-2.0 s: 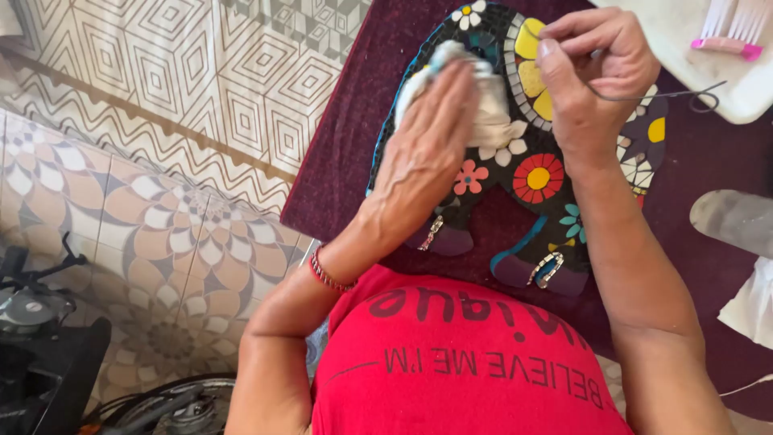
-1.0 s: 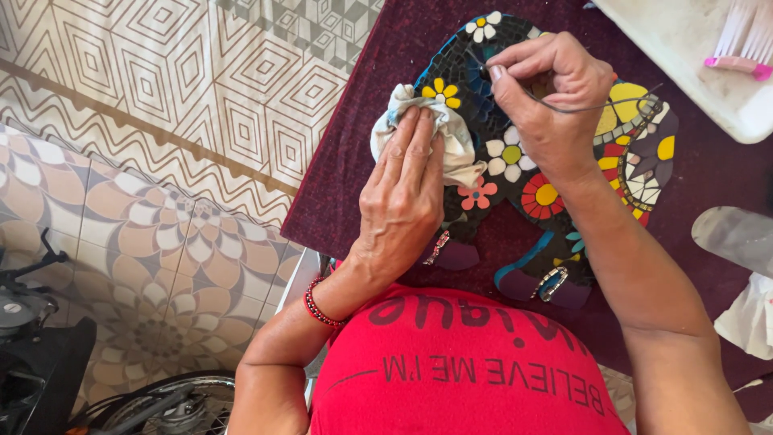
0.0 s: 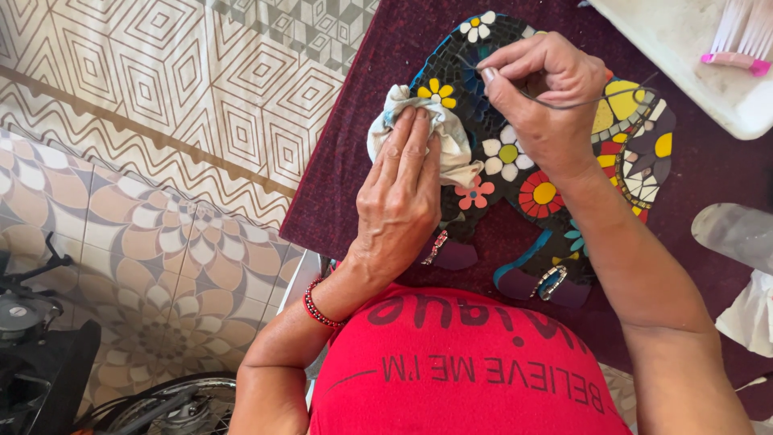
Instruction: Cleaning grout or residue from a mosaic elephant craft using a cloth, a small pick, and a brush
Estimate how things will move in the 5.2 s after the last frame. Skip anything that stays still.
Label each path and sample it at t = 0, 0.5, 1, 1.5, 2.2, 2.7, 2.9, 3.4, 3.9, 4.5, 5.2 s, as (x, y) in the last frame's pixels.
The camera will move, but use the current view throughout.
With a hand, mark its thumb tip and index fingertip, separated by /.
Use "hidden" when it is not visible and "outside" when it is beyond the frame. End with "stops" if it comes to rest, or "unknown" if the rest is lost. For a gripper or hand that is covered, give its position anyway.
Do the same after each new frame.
white cleaning cloth: (423, 133) (422, 131) (422, 131) (418, 72) (389, 152) (392, 153) (391, 155) (373, 197) (369, 205) stops
thin wire pick with loop: (558, 106) (561, 94) (576, 91) (604, 90) (566, 117) (563, 111) (579, 109) (575, 150) (512, 158) stops
left hand: (428, 161)/(438, 136) (428, 159)/(436, 135) (432, 160)/(443, 135) (495, 159)/(485, 59) (398, 182)/(410, 163) (396, 182)/(411, 162) (398, 185)/(411, 164) (373, 233)/(395, 209) (367, 242)/(389, 221) stops
right hand: (485, 67)/(503, 84) (478, 59)/(497, 70) (488, 56)/(511, 62) (517, 34)/(531, 50) (492, 66)/(509, 82) (483, 68)/(509, 81) (494, 63)/(519, 75) (479, 113)/(511, 123) (438, 128)/(457, 140) stops

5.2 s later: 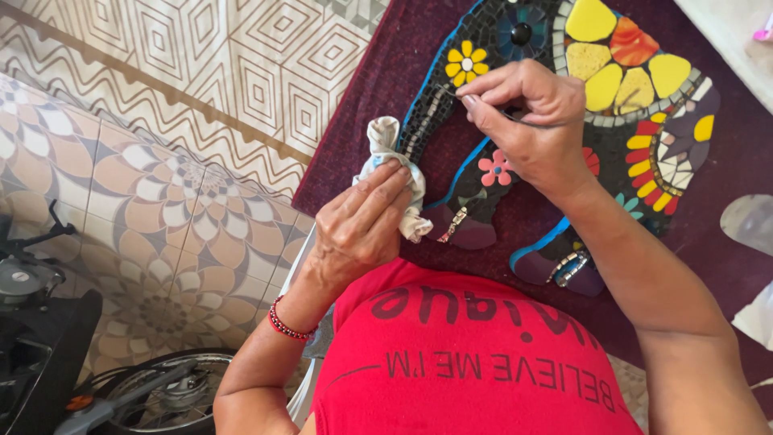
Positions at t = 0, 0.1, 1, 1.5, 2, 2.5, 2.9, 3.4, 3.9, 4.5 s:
white cleaning cloth: (393, 172) (394, 170) (415, 126) stops
thin wire pick with loop: (543, 126) (571, 115) (527, 156) (520, 156) (518, 159) (523, 160) (529, 160) (534, 163) (539, 159) (542, 160)
left hand: (392, 211)/(412, 189) (396, 202)/(412, 185) (424, 154)/(445, 128) stops
right hand: (464, 98)/(483, 112) (477, 91)/(505, 96) (491, 102)/(507, 131) (490, 108)/(504, 131) (489, 106)/(505, 130) (491, 109)/(506, 134) (492, 104)/(508, 127) (497, 106)/(514, 133) (496, 100)/(513, 129) (496, 100)/(510, 128)

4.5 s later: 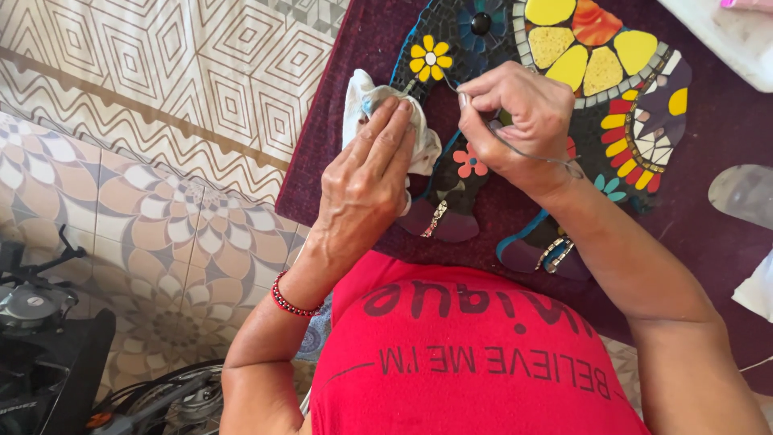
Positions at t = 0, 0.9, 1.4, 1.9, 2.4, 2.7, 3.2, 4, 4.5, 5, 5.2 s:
white cleaning cloth: (386, 122) (388, 122) (388, 123) (397, 98) (411, 54) (370, 145) (324, 153) (373, 231) (373, 170) (374, 146) (408, 113)
thin wire pick with loop: (510, 146) (509, 145) (545, 122) (592, 116) (595, 112) (580, 115) (549, 186) (596, 221) (620, 242) (672, 253) (670, 258)
left hand: (390, 152)/(415, 124) (388, 150)/(416, 123) (390, 141)/(409, 119) (406, 139)/(423, 103) (447, 95)/(472, 51) (396, 188)/(407, 157) (293, 129)/(303, 123) (445, 305)/(444, 294) (311, 131)/(343, 108) (456, 84)/(453, 76) (470, 107)/(497, 96)
right hand: (459, 90)/(475, 117) (459, 90)/(477, 115) (500, 68)/(510, 98) (524, 44)/(546, 65) (523, 41)/(545, 62) (506, 52)/(529, 72) (462, 156)/(487, 163) (533, 167)/(557, 184) (552, 174)/(573, 194) (619, 169)/(638, 194) (620, 171)/(635, 197)

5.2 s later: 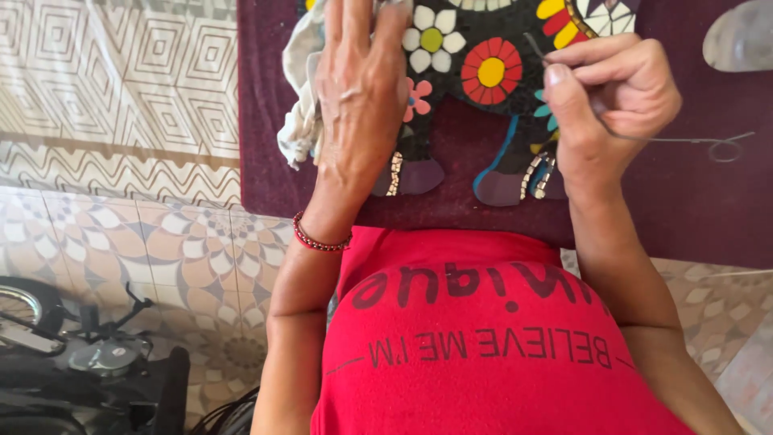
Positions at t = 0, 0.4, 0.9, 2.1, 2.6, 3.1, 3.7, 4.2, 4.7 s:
thin wire pick with loop: (638, 138) (519, 140) (491, 149) (499, 146) (506, 140) (503, 139) (504, 138) (511, 133) (515, 134)
left hand: (377, 44)/(392, 21) (373, 43)/(390, 1) (371, 44)/(392, 5) (372, 39)/(393, 6) (372, 45)/(393, 5) (371, 44)/(392, 5) (375, 46)/(393, 6) (370, 51)/(391, 3) (368, 58)/(392, 5)
right hand: (555, 58)/(580, 81) (474, 71)/(490, 96) (462, 83)/(474, 111) (465, 83)/(476, 109) (465, 74)/(473, 103) (457, 79)/(468, 102) (462, 76)/(470, 102) (469, 64)/(477, 91) (470, 64)/(481, 93)

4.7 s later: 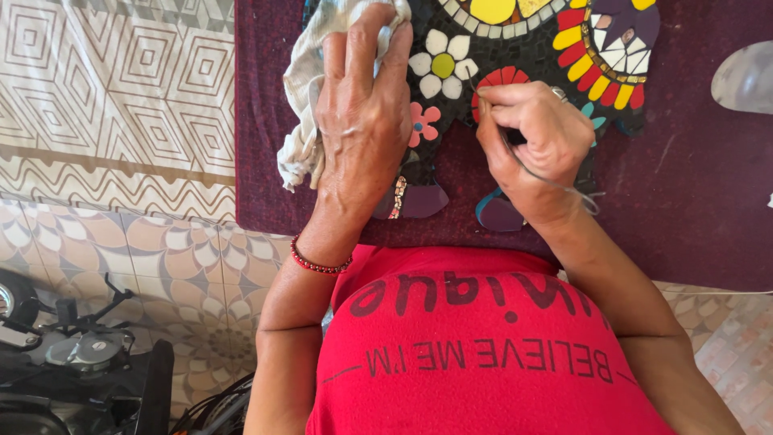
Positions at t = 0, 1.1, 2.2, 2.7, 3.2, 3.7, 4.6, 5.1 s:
thin wire pick with loop: (527, 168) (519, 171) (534, 170) (517, 173) (524, 168) (531, 153) (518, 137) (526, 132)
left hand: (376, 78)/(405, 27) (382, 70)/(405, 26) (380, 77)/(403, 26) (382, 67)/(404, 29) (381, 74)/(404, 27) (383, 68)/(403, 25) (381, 59)/(402, 25) (386, 60)/(403, 24)
right hand: (484, 92)/(493, 124) (468, 105)/(476, 131) (478, 105)/(485, 128) (455, 117)/(465, 143) (458, 109)/(470, 133) (462, 102)/(474, 123) (442, 79)/(457, 102) (448, 70)/(460, 93)

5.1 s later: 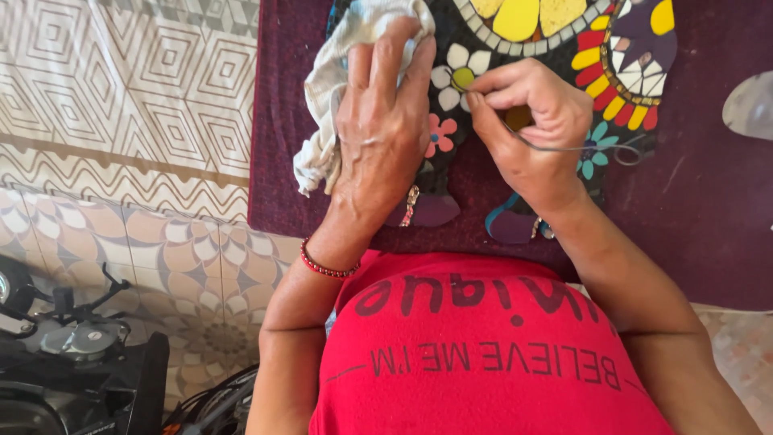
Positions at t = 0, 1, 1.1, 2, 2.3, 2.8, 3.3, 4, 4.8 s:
thin wire pick with loop: (543, 149) (547, 131) (545, 132) (553, 131) (551, 142) (540, 147) (547, 133) (551, 146) (556, 151)
right hand: (469, 84)/(481, 107) (474, 68)/(483, 88) (472, 71)/(483, 91) (480, 68)/(493, 89) (493, 66)/(498, 96) (485, 67)/(492, 99) (481, 64)/(491, 90) (491, 68)/(499, 99) (490, 72)/(505, 105)

